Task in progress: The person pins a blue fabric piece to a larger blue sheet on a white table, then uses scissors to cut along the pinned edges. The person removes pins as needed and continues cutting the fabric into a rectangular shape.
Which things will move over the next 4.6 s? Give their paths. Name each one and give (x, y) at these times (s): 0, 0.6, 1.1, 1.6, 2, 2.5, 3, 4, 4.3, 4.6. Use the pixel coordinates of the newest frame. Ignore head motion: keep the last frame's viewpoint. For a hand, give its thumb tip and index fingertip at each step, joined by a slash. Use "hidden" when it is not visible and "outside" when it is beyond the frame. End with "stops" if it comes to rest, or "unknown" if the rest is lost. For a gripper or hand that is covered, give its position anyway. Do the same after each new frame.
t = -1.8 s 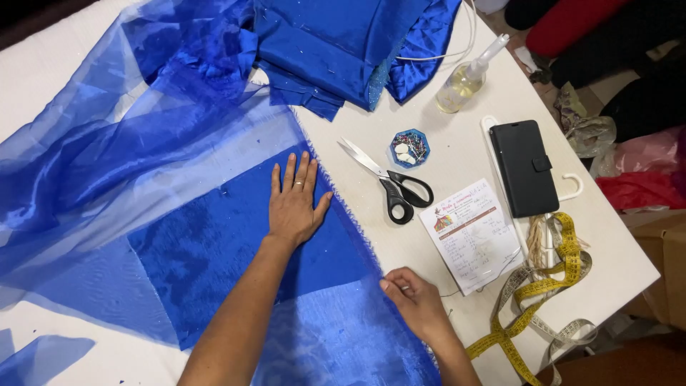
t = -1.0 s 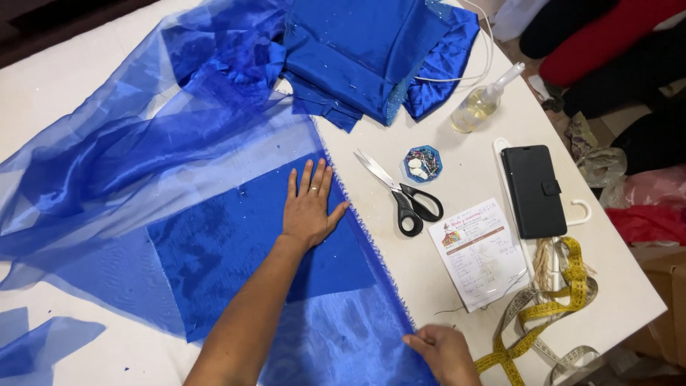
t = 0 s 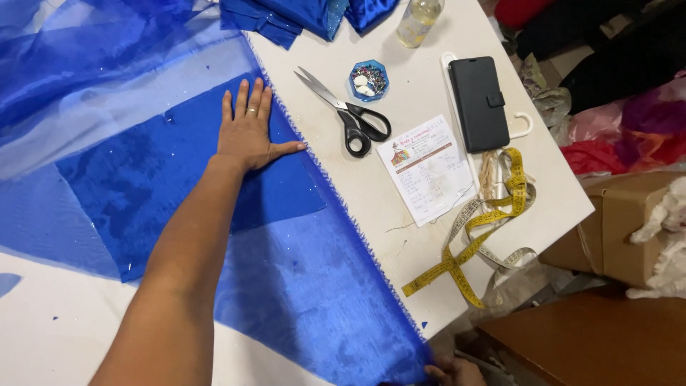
sheer blue fabric sheet: (118, 116) (124, 118) (120, 119) (120, 119) (120, 119) (120, 119) (120, 119) (120, 119) (120, 119) (98, 111)
sewing pin: hidden (389, 233) (352, 243) (354, 238) (352, 239) (353, 240) (348, 243) hidden hidden hidden
left hand: (305, 146)/(268, 87) (350, 301)/(347, 260) (362, 295)/(354, 259) (366, 293)/(355, 255) (364, 292)/(354, 254) (365, 292)/(343, 250) (365, 290)/(343, 249) (281, 130)/(283, 129) (255, 57)/(265, 62) (242, 52)/(253, 65)
right hand: (443, 360)/(430, 354) (407, 243)/(400, 241) (362, 243)/(359, 242) (369, 239)/(364, 239) (360, 241)/(362, 243) (358, 235)/(357, 240) (354, 239)/(353, 243) (440, 200)/(437, 193) (405, 201)/(401, 195) (400, 181)/(397, 176)

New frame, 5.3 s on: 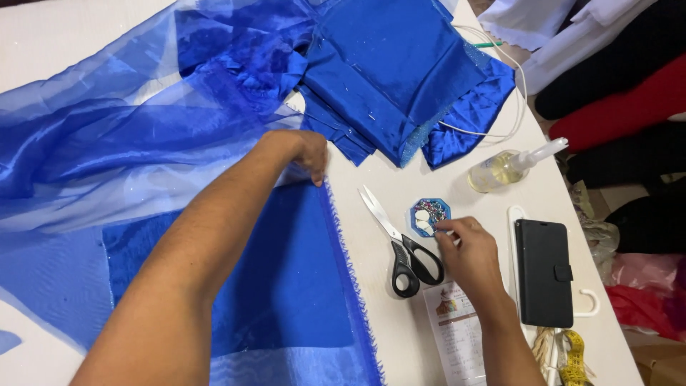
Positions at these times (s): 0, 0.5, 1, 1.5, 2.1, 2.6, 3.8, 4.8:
sheer blue fabric sheet: (163, 191) (164, 195) (160, 193) (164, 192) (164, 194) (166, 194) (165, 193) (185, 197)
sewing pin: hidden hidden (383, 175) (325, 175) (327, 184) (327, 180) (324, 180) hidden
left hand: (318, 186)/(319, 173) (318, 183)/(319, 162) (317, 187)/(320, 158) (316, 186)/(320, 161) (316, 185)/(323, 166) (313, 183)/(322, 169) (315, 183)/(323, 166) (355, 320)/(347, 279)
right hand: (441, 235)/(437, 227) (429, 228)/(433, 230) (382, 188)/(384, 169) (331, 172)/(336, 170) (336, 187)/(338, 183) (337, 180)/(336, 180) (329, 185)/(328, 181) (442, 231)/(442, 233)

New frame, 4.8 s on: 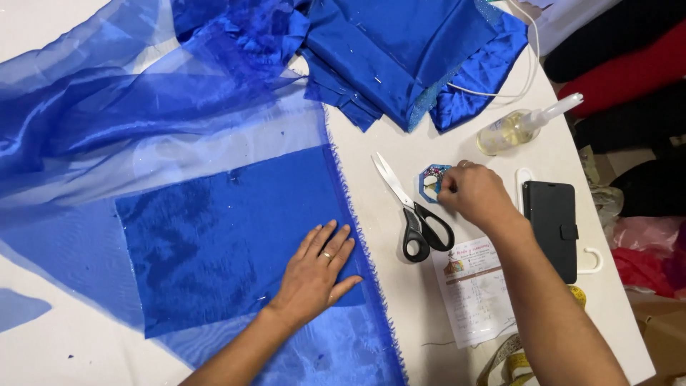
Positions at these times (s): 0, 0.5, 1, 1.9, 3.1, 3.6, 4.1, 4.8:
sewing pin: hidden (404, 209) (365, 251) (386, 283) (381, 296) (380, 300) stops
left hand: (363, 278)/(353, 240) (364, 282)/(355, 249) (364, 288)/(355, 250) (369, 319)/(359, 285) (380, 290)/(377, 291) (381, 288)/(375, 289) (375, 294)/(381, 294) (378, 298)/(381, 299)
right hand: (447, 193)/(446, 194) (410, 216)/(407, 213) (371, 248)/(374, 254) (393, 283)/(393, 284) (389, 302)/(387, 302) (387, 306)/(385, 304) stops

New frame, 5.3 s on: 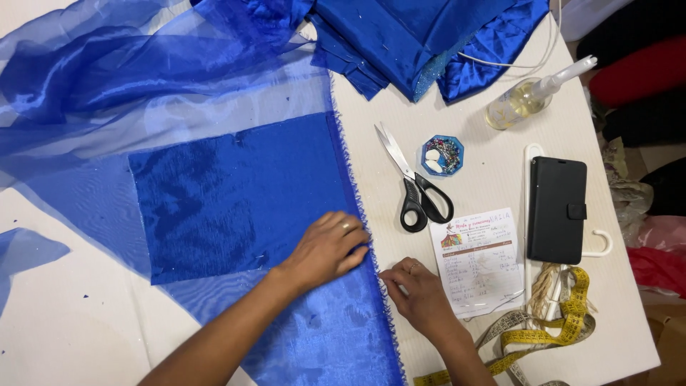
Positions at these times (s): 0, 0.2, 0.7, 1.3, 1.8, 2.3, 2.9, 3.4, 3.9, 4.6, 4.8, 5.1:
sewing pin: (377, 274) (377, 276) (388, 262) (370, 245) (369, 242) (368, 237) (366, 240) (364, 242) hidden hidden hidden hidden
left hand: (368, 249)/(366, 239) (363, 286)/(362, 264) (370, 293)/(369, 262) (371, 290)/(368, 255) (372, 292)/(368, 256) (373, 291)/(361, 251) (371, 290)/(357, 246) (365, 285)/(357, 251) (331, 256)/(345, 236) (330, 263)/(332, 248) (334, 260)/(335, 245) (344, 265)/(337, 243)
right hand: (385, 280)/(381, 277) (384, 280)/(379, 278) (394, 268)/(390, 263) (380, 249)/(373, 244) (381, 244)/(375, 242) (378, 236)/(372, 238) (375, 238)/(370, 239) (373, 243)/(368, 241) (385, 280)/(387, 268) (378, 276)/(373, 263) stops

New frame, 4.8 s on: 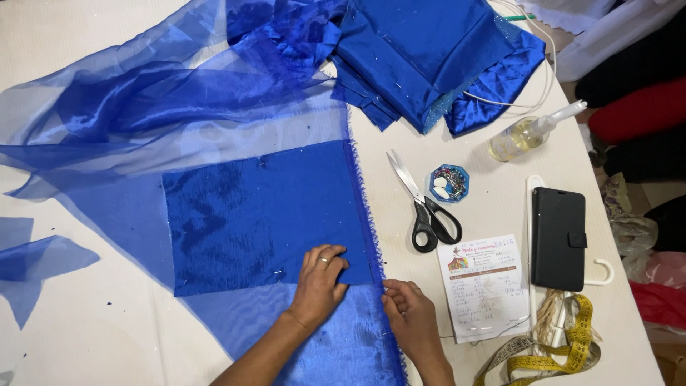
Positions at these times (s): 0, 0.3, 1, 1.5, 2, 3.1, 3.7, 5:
left hand: (344, 281)/(345, 267) (353, 286)/(347, 265) (309, 277)/(286, 237) (260, 278)/(231, 239) (187, 198)/(160, 194) (183, 182)/(179, 183) (181, 186)/(170, 187) (220, 252)/(181, 223)
right hand: (386, 297)/(381, 284) (385, 298)/(380, 285) (367, 273)/(365, 258) (290, 218)/(310, 174) (293, 212)/(314, 172) (279, 205)/(296, 166) (271, 214)/(295, 171) (357, 283)/(368, 288)

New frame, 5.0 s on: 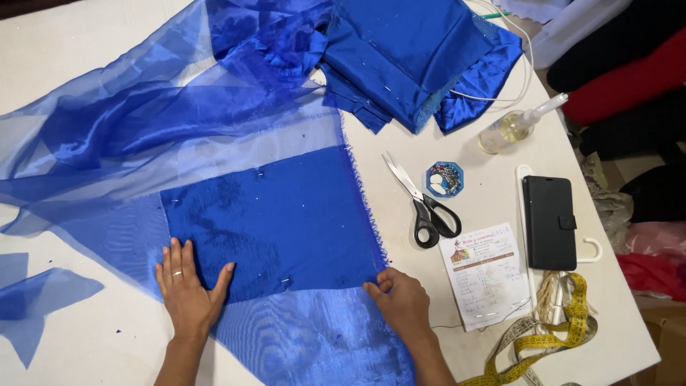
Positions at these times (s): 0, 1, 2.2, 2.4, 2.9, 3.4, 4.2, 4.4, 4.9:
sheer blue fabric sheet: (225, 160) (211, 161) (211, 161) (211, 161) (215, 162) (203, 166) (201, 164) (202, 164) (212, 159)
rectangular blue satin piece: (272, 228) (261, 235) (261, 235) (261, 235) (263, 237) (260, 242) stops
left hand: (229, 267)/(186, 243) (151, 282)/(131, 263) (267, 295)/(221, 235) (236, 311)/(178, 269) (232, 321)/(173, 289) (219, 316)/(155, 292) (196, 308)/(178, 289) (195, 310)/(179, 292) (197, 312)/(186, 293)
right hand: (366, 284)/(377, 288) (358, 273)/(361, 260) (305, 266)/(309, 218) (395, 255)/(393, 247) (368, 286)/(374, 297) stops

